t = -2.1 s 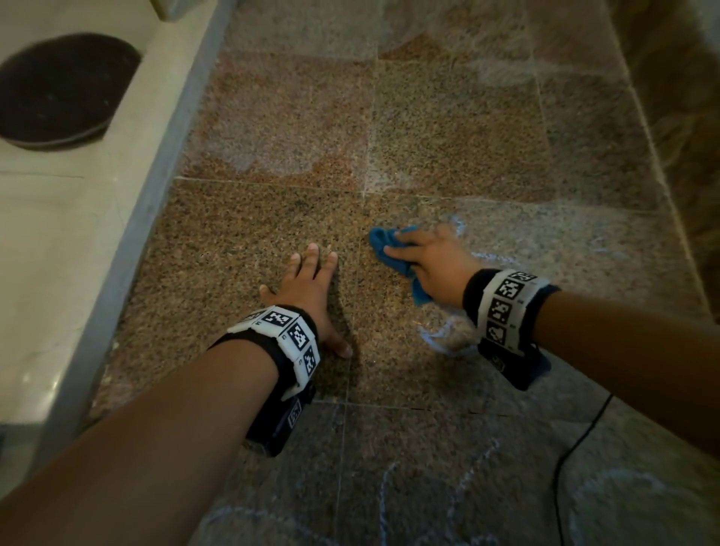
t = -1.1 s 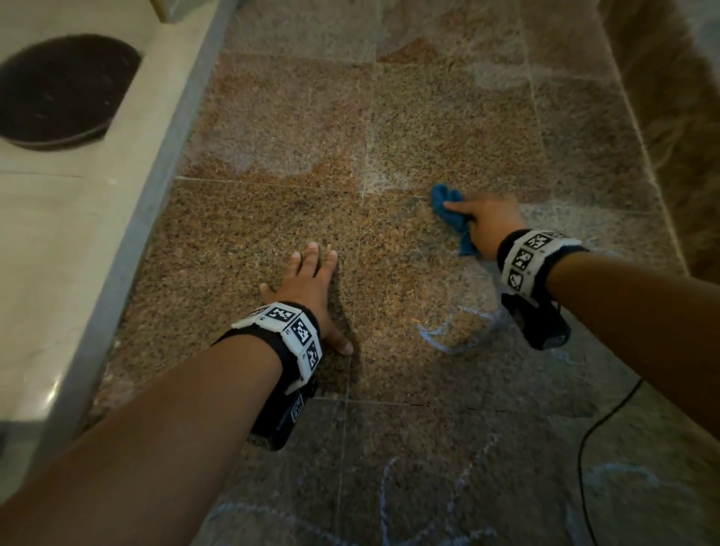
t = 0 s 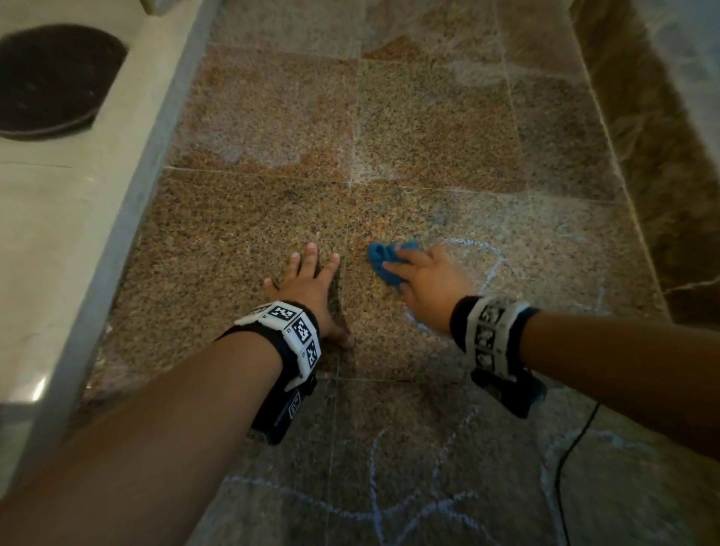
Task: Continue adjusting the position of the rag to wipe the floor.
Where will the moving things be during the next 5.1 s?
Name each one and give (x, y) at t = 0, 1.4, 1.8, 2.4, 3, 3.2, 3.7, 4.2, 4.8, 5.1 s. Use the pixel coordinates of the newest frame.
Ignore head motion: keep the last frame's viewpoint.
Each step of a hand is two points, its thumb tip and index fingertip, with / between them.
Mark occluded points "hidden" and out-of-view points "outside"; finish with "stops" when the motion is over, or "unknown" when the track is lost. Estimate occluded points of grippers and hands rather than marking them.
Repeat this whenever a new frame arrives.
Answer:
blue rag: (386, 260) (401, 332) (418, 290) (385, 299) (399, 245) (416, 203) (361, 214) (412, 225) (459, 218) (429, 221)
left hand: (352, 343)/(333, 254) (351, 345)/(333, 254) (352, 345)/(334, 254) (351, 344)/(334, 253) (385, 312)/(361, 226) (384, 312)/(361, 225) (385, 313)/(361, 225) (384, 312)/(362, 225) (412, 285)/(383, 207) (399, 270)/(376, 205)
right hand: (403, 280)/(381, 261) (434, 330)/(405, 330) (432, 310)/(429, 291) (404, 318)/(375, 295) (422, 243)/(394, 227) (431, 220)/(420, 195) (387, 226)/(360, 204) (435, 238)/(410, 212) (487, 222)/(462, 201) (460, 213)/(430, 180)

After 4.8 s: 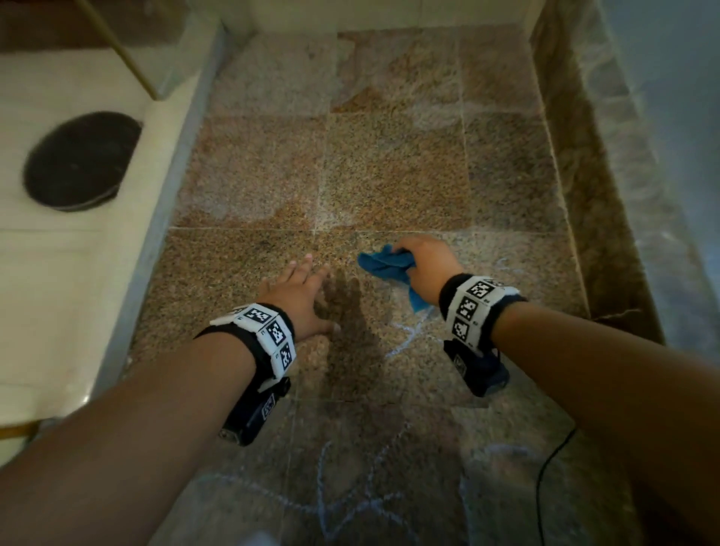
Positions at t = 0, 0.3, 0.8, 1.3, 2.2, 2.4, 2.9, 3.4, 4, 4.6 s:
blue rag: (389, 267) (369, 268) (354, 264) (368, 227) (369, 268) (396, 254) (404, 244) (403, 256) (446, 238) (397, 285)
left hand: (343, 327)/(326, 262) (341, 312)/(327, 256) (342, 324)/(326, 255) stops
right hand: (411, 271)/(393, 253) (394, 261)/(369, 233) (358, 263)/(360, 247) (374, 233)/(367, 216) (371, 269)/(367, 255) (398, 252)/(398, 239) (409, 247)/(405, 234) (412, 257)/(403, 245) (451, 244)/(445, 228) (402, 293)/(394, 274)

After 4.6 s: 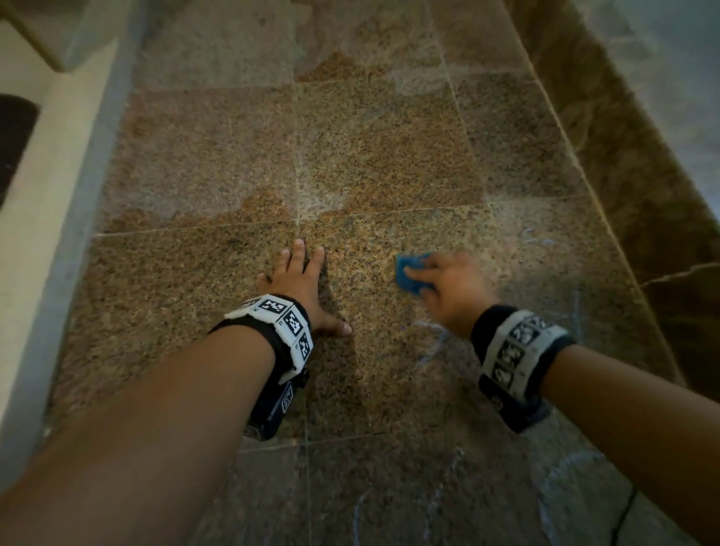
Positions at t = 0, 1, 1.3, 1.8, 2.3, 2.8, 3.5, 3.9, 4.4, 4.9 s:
blue rag: (411, 274) (398, 309) (390, 324) (410, 319) (424, 302) (435, 321) (442, 342) (454, 351) (498, 344) (471, 306)
left hand: (350, 331)/(318, 246) (379, 372)/(363, 270) (379, 372)/(363, 270) (378, 372)/(363, 270) (372, 381)/(363, 272) (372, 381)/(363, 272) (371, 380)/(363, 271) (372, 380)/(362, 272) (416, 356)/(393, 256) (417, 342)/(389, 245)
right hand: (420, 282)/(405, 261) (415, 310)/(394, 300) (407, 340)/(383, 324) (428, 330)/(406, 319) (441, 320)/(426, 307) (452, 346)/(435, 326) (460, 356)/(443, 343) (472, 364)/(449, 344) (511, 353)/(493, 330) (483, 307)/(466, 293)

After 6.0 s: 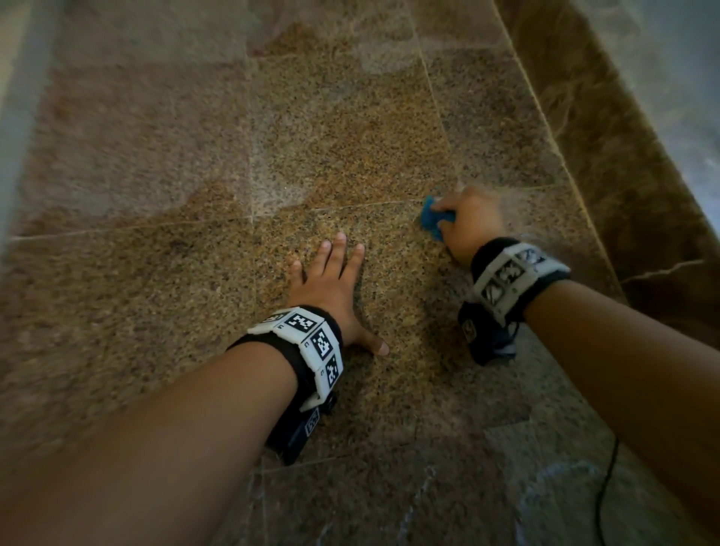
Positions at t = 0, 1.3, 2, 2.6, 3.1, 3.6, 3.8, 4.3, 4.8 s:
blue rag: (435, 217) (419, 240) (401, 267) (449, 253) (403, 274) (377, 288) (386, 285) (377, 291) (387, 289)
left hand: (388, 353)/(360, 243) (397, 216)/(393, 195) (362, 257)/(362, 257) (353, 315)/(361, 279) (360, 256)/(357, 270) (331, 246)/(344, 251) (329, 253)/(329, 233) (342, 261)/(356, 269) (342, 264)/(348, 244)
right hand: (444, 220)/(434, 205) (436, 219)/(427, 212) (481, 204)/(469, 206) (483, 178)/(447, 183) (464, 203)/(463, 193) (419, 275)/(419, 269) (421, 262)/(424, 258) (423, 282)/(421, 249) (424, 268)/(415, 256)

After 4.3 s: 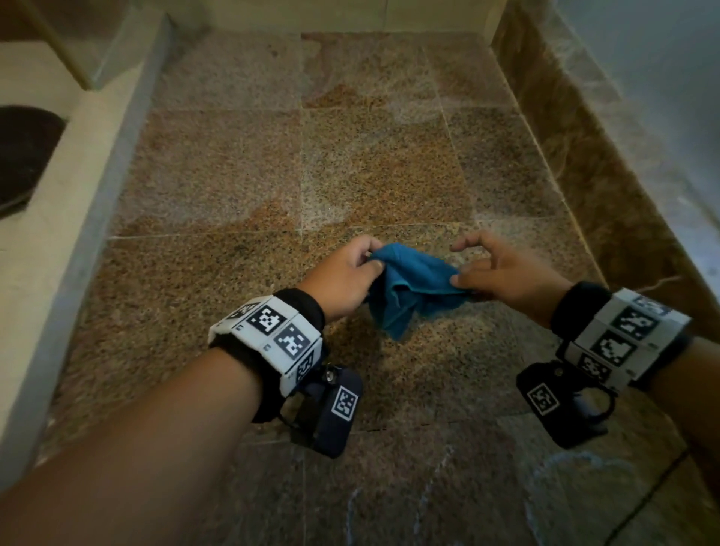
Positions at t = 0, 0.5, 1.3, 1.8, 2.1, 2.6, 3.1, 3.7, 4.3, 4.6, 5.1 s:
blue rag: (409, 284) (418, 282) (433, 294) (447, 285) (446, 279) (472, 247) (492, 210) (463, 245) (511, 224) (491, 249) (534, 227)
left hand: (384, 258)/(396, 263) (383, 260)/(390, 244) (421, 276)/(417, 264) (420, 281)/(402, 235) (431, 307)/(414, 232) (447, 318)/(429, 236) stops
right hand: (446, 279)/(446, 253) (448, 268)/(440, 258) (441, 293)/(429, 277) (455, 295)/(447, 271) (462, 285)/(442, 269) (483, 251)/(470, 241) (500, 217)/(487, 202) (477, 254)/(458, 240) (521, 230)/(507, 215) (501, 251)/(481, 236) (541, 230)/(533, 214)

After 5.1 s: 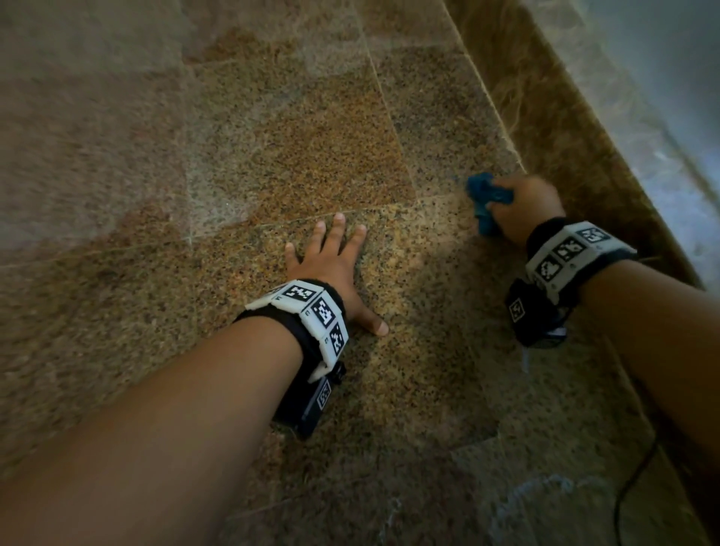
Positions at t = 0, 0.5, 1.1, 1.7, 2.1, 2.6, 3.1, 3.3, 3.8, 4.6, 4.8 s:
blue rag: (486, 200) (480, 193) (398, 222) (490, 214) (491, 221) (508, 228) (503, 245) (461, 274) (523, 279) (521, 282) (471, 308)
left hand: (388, 331)/(361, 225) (388, 332)/(362, 225) (388, 332)/(362, 226) (387, 329)/(362, 226) (387, 330)/(361, 226) (388, 329)/(361, 224) (385, 333)/(360, 227) (388, 331)/(363, 226) (387, 332)/(362, 226) (416, 378)/(405, 266) (418, 379)/(408, 268)
right hand: (494, 204)/(485, 184) (498, 215)/(481, 187) (402, 220)/(396, 215) (505, 225)/(490, 200) (502, 234)/(490, 211) (515, 233)/(506, 216) (517, 255)/(504, 234) (470, 284)/(459, 262) (531, 288)/(518, 264) (532, 293)/(517, 269) (486, 319)/(468, 294)

